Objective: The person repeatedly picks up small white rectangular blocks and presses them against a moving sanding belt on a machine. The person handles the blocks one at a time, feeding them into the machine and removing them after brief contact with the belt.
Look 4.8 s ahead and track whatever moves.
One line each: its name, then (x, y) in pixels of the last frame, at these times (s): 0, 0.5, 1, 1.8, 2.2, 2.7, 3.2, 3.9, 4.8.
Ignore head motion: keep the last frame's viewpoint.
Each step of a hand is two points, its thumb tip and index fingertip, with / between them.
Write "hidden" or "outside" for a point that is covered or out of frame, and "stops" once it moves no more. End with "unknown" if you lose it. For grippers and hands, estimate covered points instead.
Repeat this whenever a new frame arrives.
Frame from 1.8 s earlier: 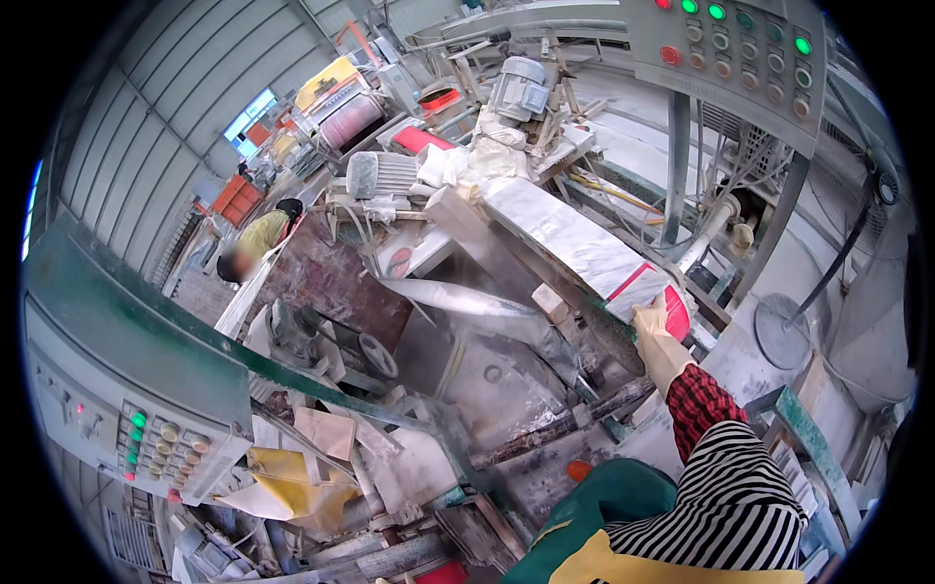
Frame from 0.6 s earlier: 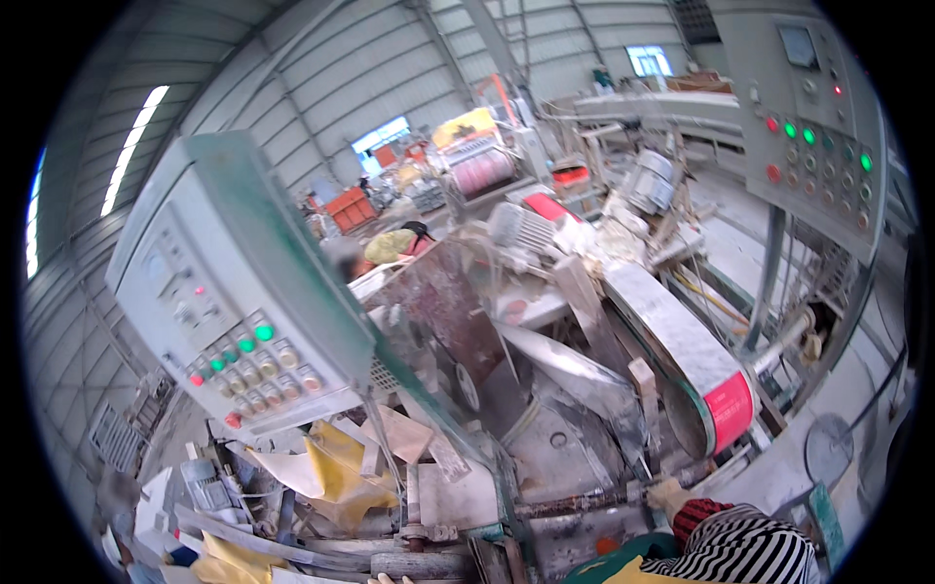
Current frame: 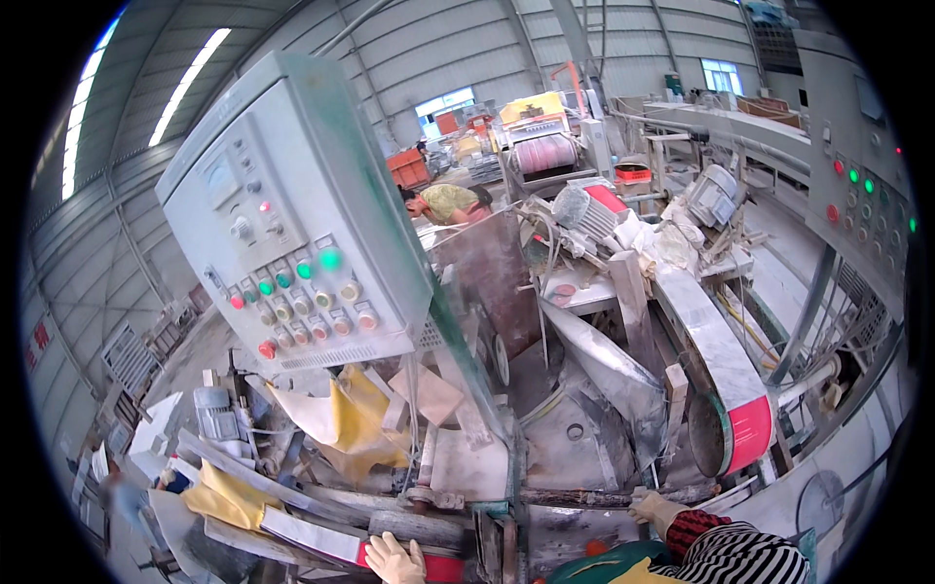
small white rectangular stone block: (337, 545) (337, 545) (337, 545) (337, 545) (337, 545) (337, 545) (359, 545) (490, 524) (743, 396)
left hand: (414, 544)/(386, 535) (420, 545)/(389, 535) (427, 546)/(394, 536) (444, 553)/(405, 539) (444, 553)/(411, 540) (404, 537)/(366, 531) (381, 537)/(354, 537) (494, 541)/(469, 518) (407, 557)/(378, 536)
right hand: (628, 500)/(625, 507) (638, 518)/(637, 513) (637, 526)/(636, 515) (634, 524)/(631, 518) (632, 526)/(629, 516) (627, 525)/(625, 514) (636, 519)/(635, 509) (548, 520)/(541, 511) (734, 412)/(755, 400)

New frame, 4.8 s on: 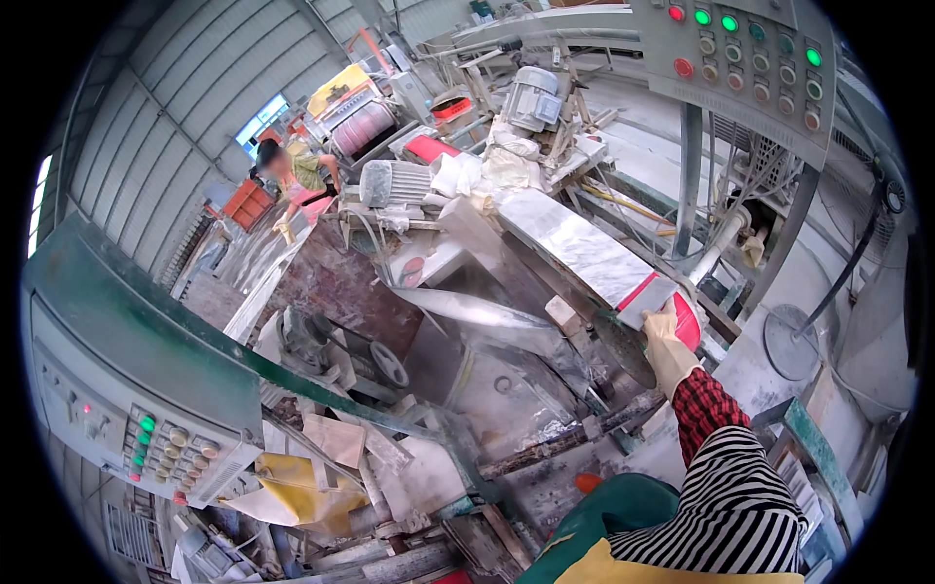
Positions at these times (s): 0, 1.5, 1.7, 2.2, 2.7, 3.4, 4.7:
small white rectangular stone block: (647, 299) (625, 284) stops
left hand: outside/(384, 583) (419, 579)/(384, 581) (423, 575)/(385, 580) (425, 575)/(388, 580) (431, 574)/(393, 579) (442, 572)/(403, 576) (461, 570)/(421, 570)
right hand: (647, 313)/(665, 291) (619, 441)/(619, 439) (607, 439)/(605, 437) (599, 456)/(591, 446) (603, 455)/(595, 445) (603, 454)/(596, 444) (605, 462)/(600, 457)

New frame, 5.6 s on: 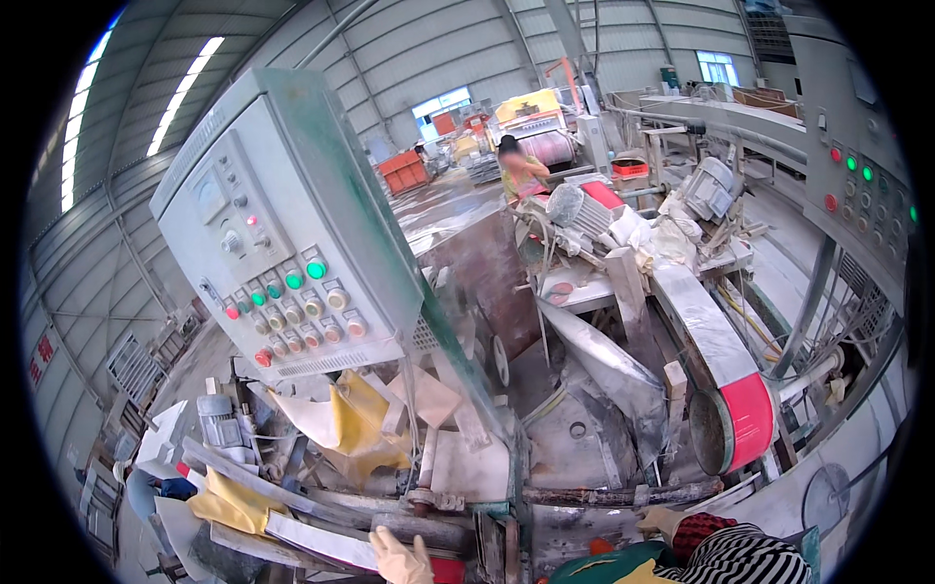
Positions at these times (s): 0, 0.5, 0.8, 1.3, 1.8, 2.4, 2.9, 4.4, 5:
small white rectangular stone block: (358, 553) (370, 555) (460, 536) (628, 445) (738, 386) (734, 383) (735, 375) stops
small white rectangular stone block: hidden hidden hidden hidden hidden hidden hidden (632, 453) (744, 394)
left hand: (425, 542)/(387, 530) (411, 550)/(386, 541) (477, 548)/(453, 528) (496, 524)/(476, 498) (408, 567)/(383, 545) (424, 555)/(388, 543) (387, 538)/(350, 536) (460, 515)/(442, 496) (421, 552)/(388, 531)
right hand: (635, 528)/(634, 518) (631, 530)/(626, 518) (581, 523)/(574, 517) (617, 462)/(638, 439) (730, 398)/(749, 387) (738, 396)/(744, 391) (658, 490)/(658, 484) (630, 466)/(636, 447) (737, 407)/(758, 397)

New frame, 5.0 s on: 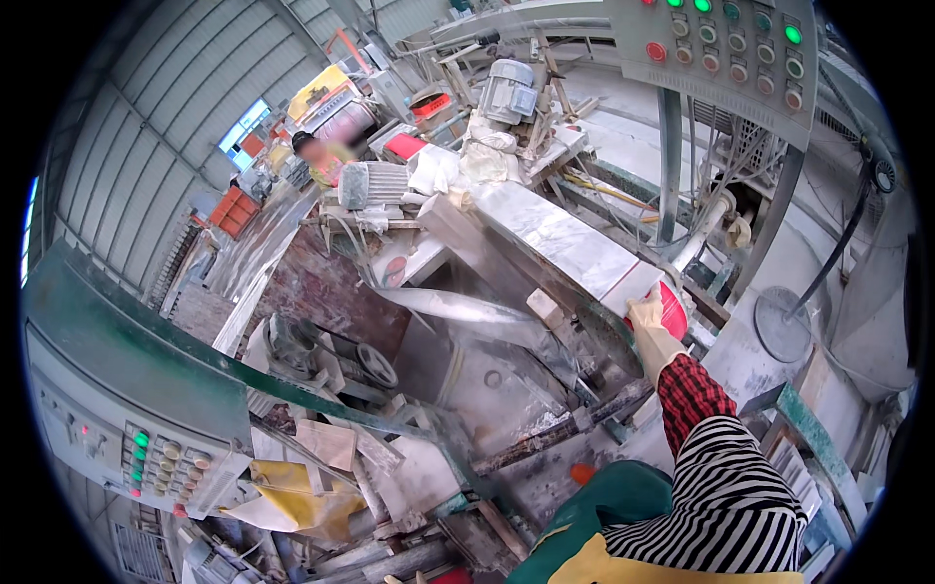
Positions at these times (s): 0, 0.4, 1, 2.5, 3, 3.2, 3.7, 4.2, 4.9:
small white rectangular stone block: (633, 288) (627, 287) (610, 283) stops
left hand: (423, 575)/(385, 574) (427, 571)/(389, 576) (399, 579)/(374, 580) (430, 575)/(393, 580) (437, 573)/(398, 579) (440, 572)/(400, 578) (447, 571)/(406, 577) (453, 571)/(412, 575) (459, 569)/(422, 572)
right hand: (633, 299)/(652, 278) (628, 298)/(643, 286) (589, 426)/(591, 418) (597, 445)/(593, 435) (600, 447)/(594, 434) (600, 448)/(594, 436) (601, 451)/(596, 438) (600, 455)/(595, 442) (593, 457)/(591, 447)

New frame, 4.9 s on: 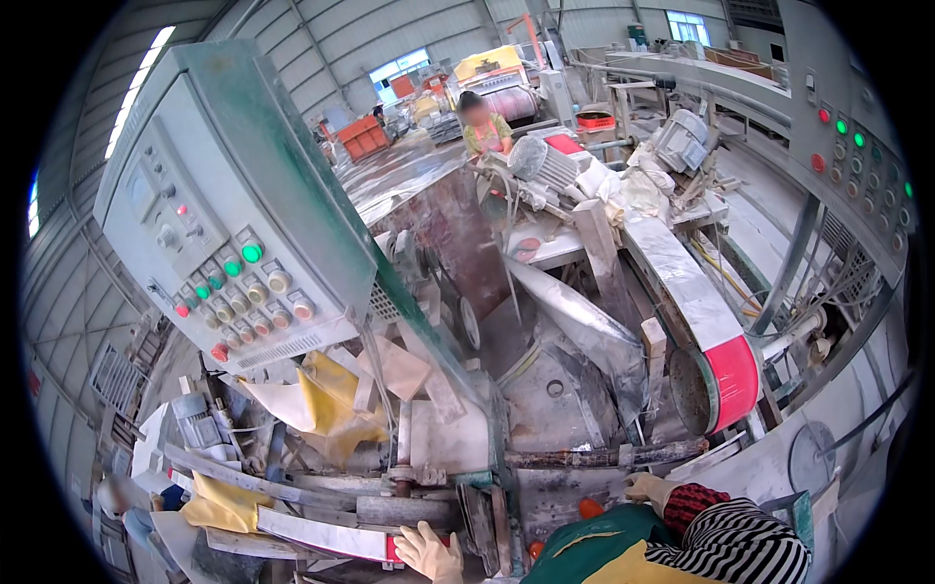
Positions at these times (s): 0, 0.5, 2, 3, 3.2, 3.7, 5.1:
small white rectangular stone block: (364, 545) (369, 544) (706, 356) (721, 340) (722, 340) (718, 328) (718, 328)
left hand: (454, 539)/(418, 526) (387, 531)/(352, 534) (411, 529)/(374, 516) (422, 532)/(382, 519) (425, 531)/(390, 518) (392, 519)/(350, 517) (488, 516)/(455, 498)
right hand: (619, 493)/(620, 484) (619, 492)/(621, 482) (700, 364)/(714, 352) (715, 353)/(727, 347) (721, 351)/(727, 348) (661, 450)/(663, 440) (534, 491)/(526, 485)

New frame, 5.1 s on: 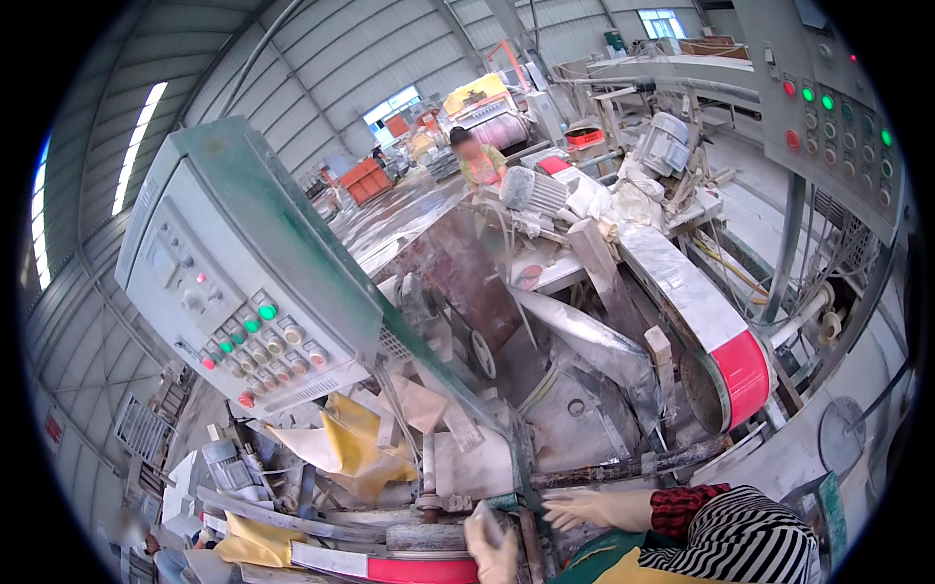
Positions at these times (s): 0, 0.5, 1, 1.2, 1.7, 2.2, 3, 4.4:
small white rectangular stone block: (488, 524) (617, 430) (733, 352) (732, 344) (729, 346) (727, 337) stops
left hand: (510, 534)/(477, 520) (510, 516)/(483, 494) (447, 556)/(405, 543) (446, 557)/(404, 543) (454, 557)/(410, 543) (455, 553)/(416, 541) (435, 554)/(402, 551) (453, 554)/(416, 549)
right hand: (555, 507)/(548, 503) (622, 445)/(627, 420) (728, 364)/(743, 349) (728, 357)/(740, 345) (721, 376)/(723, 369) (636, 410)/(633, 401) (663, 487)/(660, 480) (642, 505)/(637, 502)

